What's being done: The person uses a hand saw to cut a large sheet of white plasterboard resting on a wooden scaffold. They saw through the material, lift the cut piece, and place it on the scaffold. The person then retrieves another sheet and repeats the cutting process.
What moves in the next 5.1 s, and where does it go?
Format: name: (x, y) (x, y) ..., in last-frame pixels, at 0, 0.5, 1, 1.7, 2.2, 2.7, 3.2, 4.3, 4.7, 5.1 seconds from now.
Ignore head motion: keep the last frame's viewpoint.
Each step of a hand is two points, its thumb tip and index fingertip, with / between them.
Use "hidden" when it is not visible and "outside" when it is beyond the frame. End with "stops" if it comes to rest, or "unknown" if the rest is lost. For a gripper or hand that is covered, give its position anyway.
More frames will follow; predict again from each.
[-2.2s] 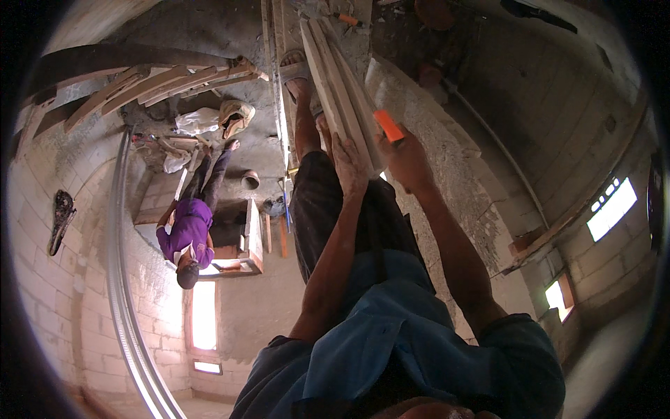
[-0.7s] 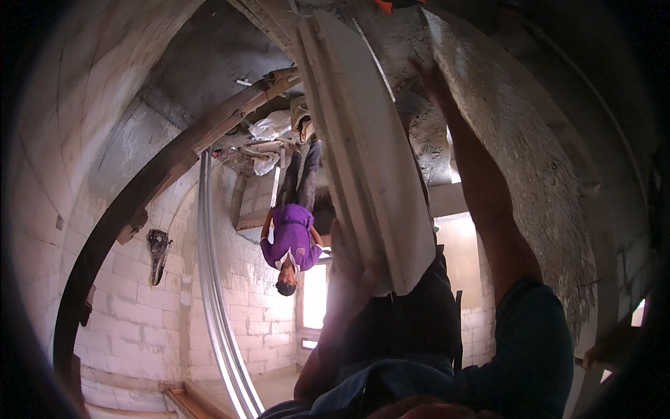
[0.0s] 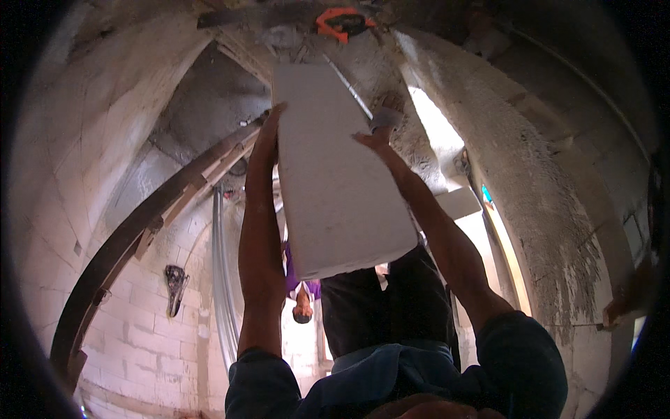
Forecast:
long white grooved block: (333, 168) (377, 208) (486, 410) hidden hidden hidden hidden hidden hidden hidden
left hand: (286, 104)/(293, 110) (285, 203)/(322, 148) (320, 350)/(395, 206) unknown
right hand: (360, 139)/(368, 134) (419, 262)/(457, 162) unknown

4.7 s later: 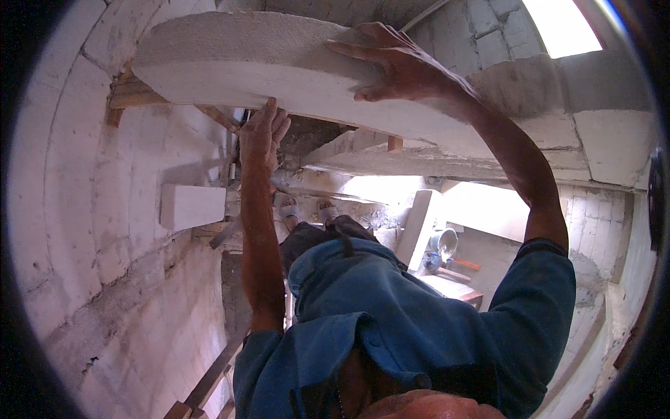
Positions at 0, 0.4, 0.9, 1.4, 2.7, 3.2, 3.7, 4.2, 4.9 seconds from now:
long white grooved block: (293, 71) (296, 72) (306, 68) (288, 66) (349, 111) (355, 89) (297, 66) (276, 63) (250, 43)
left hand: (288, 95)/(290, 96) (256, 100)/(263, 97) (223, 79)/(214, 92) (178, 117)/(173, 122) unknown
right hand: (375, 94)/(349, 38) (377, 88)/(365, 34) (380, 88)/(378, 31) (378, 88)/(373, 30) (422, 130)/(430, 62) (418, 122)/(429, 53) (404, 116)/(400, 44) (367, 92)/(330, 10) (358, 74)/outside

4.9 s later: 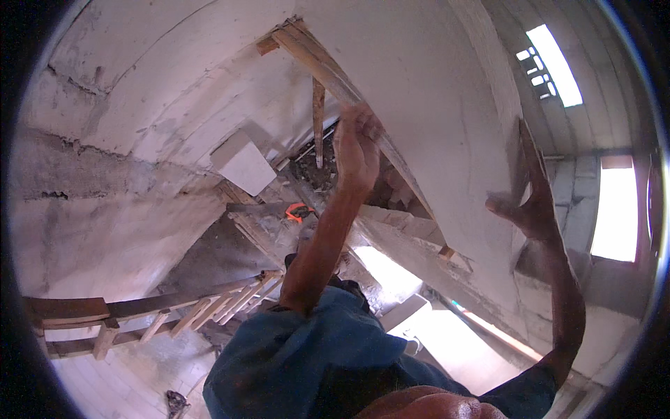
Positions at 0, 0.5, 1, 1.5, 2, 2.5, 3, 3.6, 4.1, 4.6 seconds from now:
long white grooved block: (440, 120) (350, 189) (311, 275) (314, 287) (318, 287) (313, 268) (309, 275) (307, 273) stops
hand saw with orange handle: (277, 211) (277, 211) (277, 211) (277, 211) (277, 211) (277, 211) (289, 216) (305, 223) (324, 255) (336, 265)
left hand: (343, 108)/(362, 102) (291, 214)/(309, 188) (285, 284)/(269, 274) (296, 263)/(286, 266) (306, 262)/(288, 264) (336, 295)/(317, 284) (324, 302)/(312, 300) (322, 299)/(311, 295) (330, 289)/(320, 287) (321, 291)/(314, 291)
right hand: (488, 202)/(516, 129) (426, 259)/(437, 173) (327, 240)/(318, 241) (323, 266)/(317, 272) (330, 272)/(327, 277) (334, 278)/(336, 280) (315, 223)/(311, 217) (304, 224)/(295, 216) (342, 265)/(348, 262) (343, 282)/(352, 280)

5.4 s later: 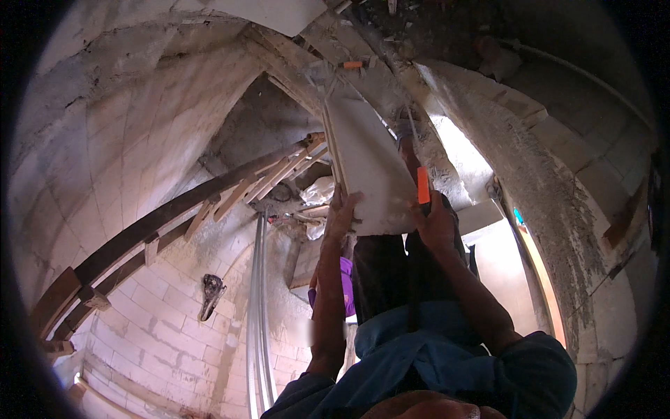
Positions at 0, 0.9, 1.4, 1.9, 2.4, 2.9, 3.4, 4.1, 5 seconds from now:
long white grooved block: (366, 168) (347, 155) (347, 155) (348, 155) (356, 155) (372, 148) (382, 151) stops
hand saw with orange handle: (420, 162) (398, 154) (402, 151) (404, 152) (407, 153) (285, 167) (246, 218) (271, 192) (274, 195)
left hand: (360, 193)/(345, 182) (301, 159)/(313, 162) (298, 160)/(310, 164) (302, 163)/(307, 164) (320, 157)/(327, 161) (426, 177)/(389, 161) (450, 172)/(408, 163) (409, 181)/(398, 176) (400, 183)/(393, 176)
right hand: (413, 203)/(428, 195) (393, 190)/(407, 183) (386, 193)/(403, 185) (383, 194)/(401, 185) (411, 190)/(423, 184) (409, 141)/(427, 128) (364, 147)/(383, 134) (382, 146)/(383, 127) (379, 151)/(392, 138)

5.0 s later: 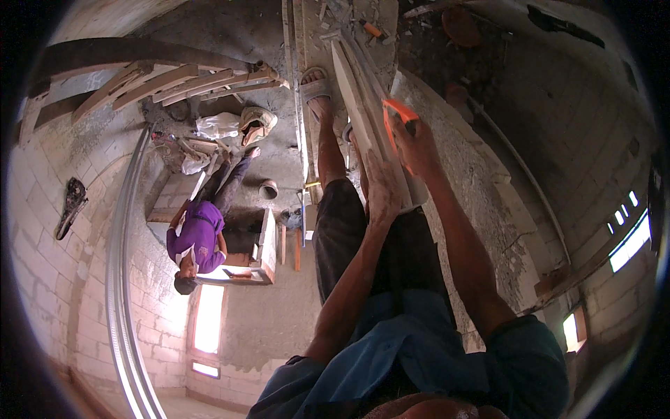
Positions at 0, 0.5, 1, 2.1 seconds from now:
hand saw with orange handle: (384, 103) (382, 105) (385, 116) (361, 88)
right hand: (391, 124)/(398, 118) (386, 122)/(390, 110) (393, 135)/(396, 122) (362, 93)/(370, 94)

